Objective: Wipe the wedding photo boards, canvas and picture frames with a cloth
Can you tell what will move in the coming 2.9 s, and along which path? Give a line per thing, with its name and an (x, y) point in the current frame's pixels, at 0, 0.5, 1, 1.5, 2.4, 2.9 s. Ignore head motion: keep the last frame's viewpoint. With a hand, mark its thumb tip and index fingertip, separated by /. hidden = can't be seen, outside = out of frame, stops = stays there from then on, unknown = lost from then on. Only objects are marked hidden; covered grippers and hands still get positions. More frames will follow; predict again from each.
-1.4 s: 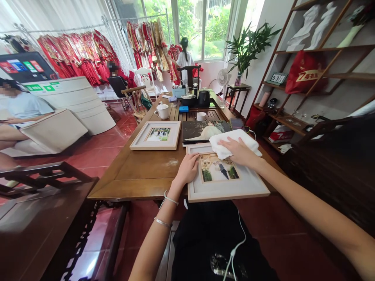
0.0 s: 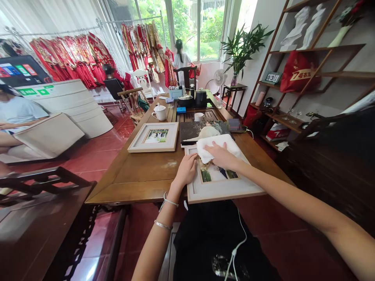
white cloth: (217, 148) (237, 192) (221, 151) (210, 159) (247, 155) (249, 167)
left hand: (195, 160)/(200, 156) (194, 161)/(200, 156) (195, 160)/(199, 156) (191, 154)/(192, 148) (200, 162)/(197, 154) (195, 162)/(196, 154)
right hand: (217, 158)/(204, 150) (251, 205)/(219, 200) (219, 161)/(204, 150) (210, 171)/(190, 164) (250, 167)/(228, 157) (257, 182)/(229, 172)

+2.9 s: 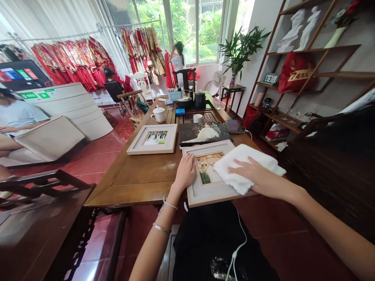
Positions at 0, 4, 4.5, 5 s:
white cloth: (247, 168) (157, 153) (248, 171) (258, 204)
wooden frame with warm-toned wedding photo: (216, 169) (150, 145) stops
wooden frame with green garden wedding photo: (155, 138) (144, 111) (164, 124) (204, 167)
left hand: (194, 164)/(195, 155) (118, 126)/(119, 123) (140, 143)/(140, 140) (188, 189)/(185, 186)
right hand: (255, 183)/(228, 173) (164, 134)/(164, 134) (247, 148)/(231, 151) (259, 176)/(259, 189)

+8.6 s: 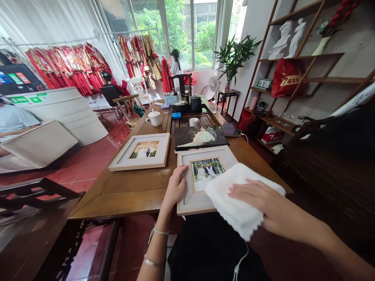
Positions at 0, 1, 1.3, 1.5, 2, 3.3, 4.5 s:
white cloth: (241, 197) (224, 175) (244, 208) (234, 187) (221, 149) (214, 154) (209, 155)
right hand: (253, 208)/(227, 198) (230, 183)/(207, 175) (264, 220)/(226, 206) (247, 201)/(218, 189) (218, 158)/(207, 148) (216, 166)/(199, 156) (213, 167)/(196, 159)

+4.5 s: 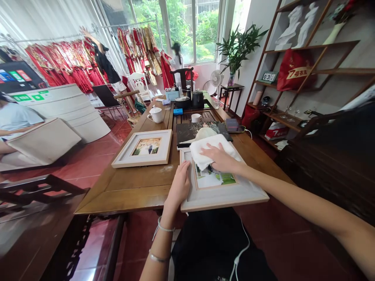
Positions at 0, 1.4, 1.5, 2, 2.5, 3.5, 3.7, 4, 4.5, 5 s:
white cloth: (212, 151) (202, 157) (206, 164) (244, 201) (234, 154) (243, 180) (236, 163) (226, 143) (242, 200) (230, 152)
left hand: (187, 171)/(192, 162) (193, 170)/(184, 155) (193, 170)/(187, 157) (193, 171)/(193, 161) stops
right hand: (216, 164)/(199, 155) (201, 170)/(185, 168) (205, 177)/(189, 176) (249, 219)/(223, 217) (237, 165)/(221, 160) (252, 193)/(233, 185) (236, 173)/(224, 167) (228, 154)/(217, 145) (254, 207)/(229, 198) (233, 162)/(219, 155)

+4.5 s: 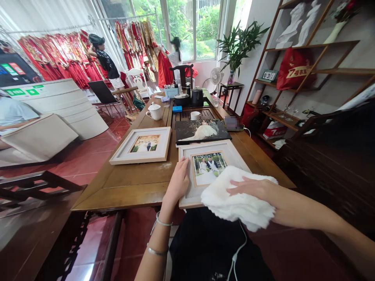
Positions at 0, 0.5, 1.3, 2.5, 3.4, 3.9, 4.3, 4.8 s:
white cloth: (239, 197) (228, 150) (241, 192) hidden (210, 158) (210, 153) (211, 148) (200, 154)
right hand: (251, 204)/(226, 195) (231, 161)/(217, 153) (253, 198)/(230, 199) unknown

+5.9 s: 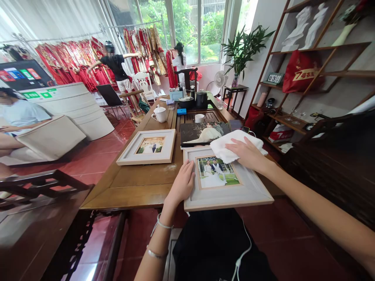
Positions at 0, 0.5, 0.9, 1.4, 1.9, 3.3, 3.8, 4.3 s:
white cloth: (236, 146) (251, 182) (246, 179) (234, 144) (249, 206) (250, 206) (233, 151) (221, 172)
right hand: (242, 159)/(224, 152) (263, 195)/(235, 186) (255, 192)/(233, 184) (232, 155)/(219, 144) (264, 214)/(229, 204) (270, 216)/(230, 208) (232, 158)/(217, 152) (229, 183)/(204, 177)

